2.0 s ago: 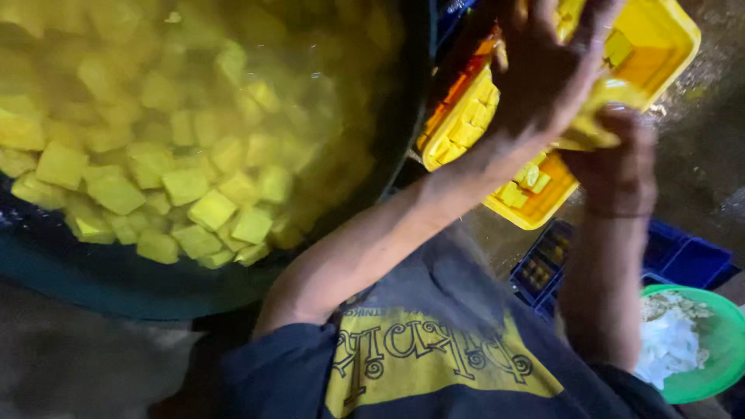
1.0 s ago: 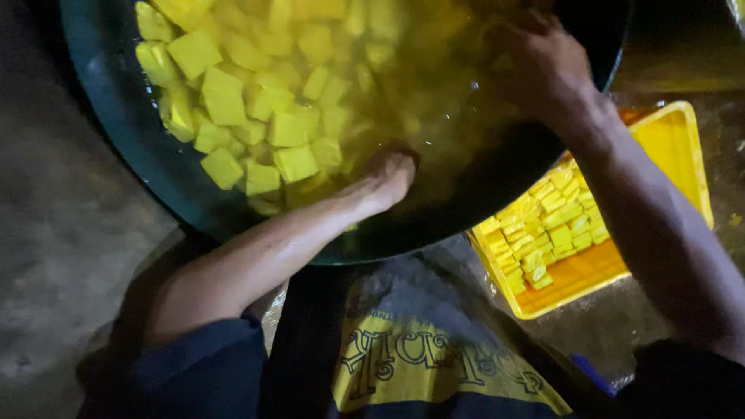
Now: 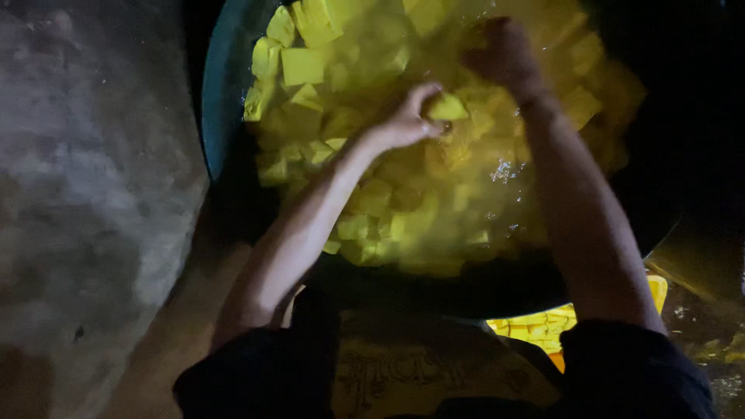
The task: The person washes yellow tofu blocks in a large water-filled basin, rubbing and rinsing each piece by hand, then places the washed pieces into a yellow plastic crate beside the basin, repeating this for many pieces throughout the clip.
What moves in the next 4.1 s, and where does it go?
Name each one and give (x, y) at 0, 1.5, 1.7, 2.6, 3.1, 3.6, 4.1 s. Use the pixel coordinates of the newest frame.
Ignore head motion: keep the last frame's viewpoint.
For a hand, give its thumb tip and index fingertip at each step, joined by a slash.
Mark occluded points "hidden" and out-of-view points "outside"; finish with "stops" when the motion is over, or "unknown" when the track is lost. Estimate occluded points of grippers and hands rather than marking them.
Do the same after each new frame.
stack of yellow tofu blocks: (447, 108) (423, 116) (417, 110) (459, 74) (475, 59) (457, 45) (435, 55)
left hand: (453, 130)/(444, 81) (418, 124)/(431, 89) (422, 127)/(427, 86) (442, 138)/(455, 118) (485, 66)/(480, 47) (427, 32)/(451, 15) (424, 42)/(442, 26)
right hand: (446, 47)/(455, 31) (531, 380)/(522, 380) (588, 362)/(592, 358) (521, 118)/(534, 104) (507, 31)/(526, 9) (495, 77)/(503, 56) (432, 52)/(430, 10)

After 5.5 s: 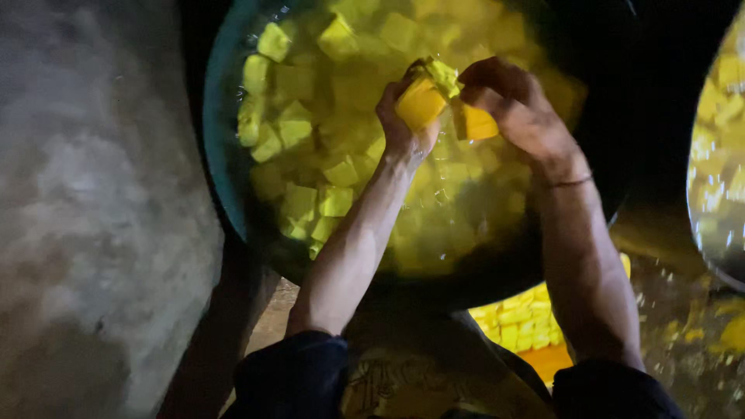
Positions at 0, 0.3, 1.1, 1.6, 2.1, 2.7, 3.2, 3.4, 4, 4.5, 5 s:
stack of yellow tofu blocks: (424, 98) (511, 162) (469, 297) hidden hidden hidden hidden hidden hidden hidden hidden
stack of yellow tofu blocks: hidden hidden hidden hidden hidden (429, 86) (444, 91) (444, 90) (314, 57) (353, 72) (510, 136)
left hand: (406, 73)/(424, 56) (504, 118)/(530, 114) (545, 237)/(550, 216) (404, 175)/(398, 181) (434, 119)/(436, 115) (434, 88)/(435, 79) (433, 70)/(444, 62) (423, 76)/(440, 64) (270, 47)/(289, 27) (321, 53)/(334, 38) (494, 99)/(515, 88)
right hand: (457, 96)/(452, 82) (530, 179)/(537, 142) (452, 269)/(466, 267) (477, 251)/(481, 216) (501, 183)/(490, 167) (461, 42)/(456, 41) (458, 86)/(465, 70) (441, 74)/(449, 51) (378, 44)/(387, 31) (434, 72)/(419, 61) (528, 147)/(562, 111)

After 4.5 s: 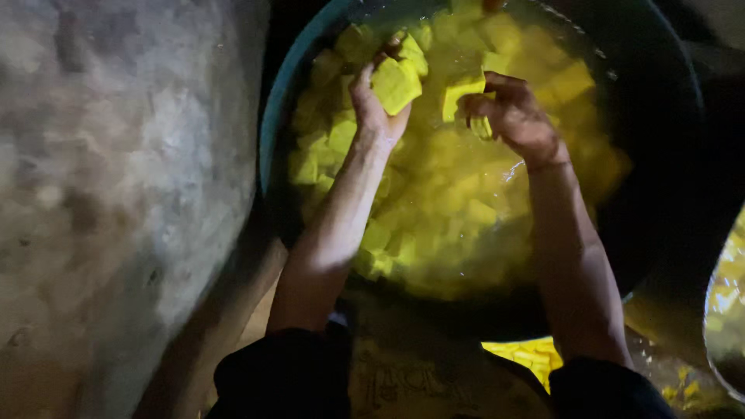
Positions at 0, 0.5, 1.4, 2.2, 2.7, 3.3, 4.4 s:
stack of yellow tofu blocks: (397, 79) (534, 179) (454, 355) hidden hidden hidden hidden
stack of yellow tofu blocks: hidden hidden hidden hidden hidden (418, 107) (359, 57)
left hand: (371, 53)/(388, 42) (527, 140)/(549, 134) (559, 344)/(555, 330) (423, 270)/(430, 261) (455, 172)/(453, 162) (427, 114)/(423, 86) (312, 55)/(345, 25)
right hand: (476, 99)/(465, 85) (551, 194)/(592, 168) (456, 338)/(469, 369) (490, 244)/(493, 227) (535, 189)/(525, 169) (475, 93)/(472, 75) unknown

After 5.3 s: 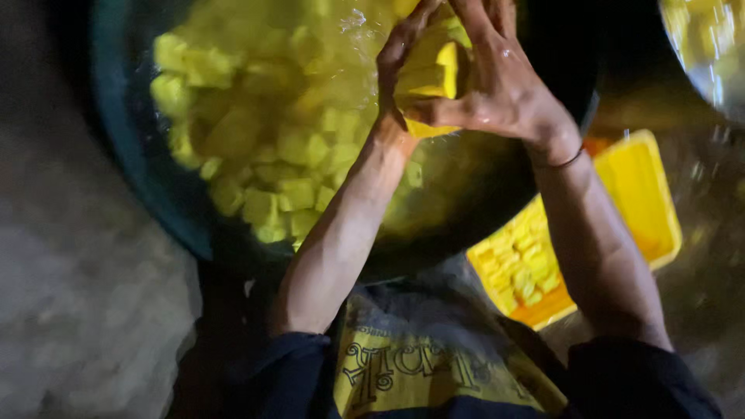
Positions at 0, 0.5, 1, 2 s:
stack of yellow tofu blocks: (433, 77) (614, 239) (519, 201) hidden
left hand: (429, 27)/(454, 15) (679, 172)/(650, 152) unknown
right hand: (427, 118)/(441, 8) (623, 227)/(602, 214) (500, 193)/(524, 181) (440, 85)/(429, 67)

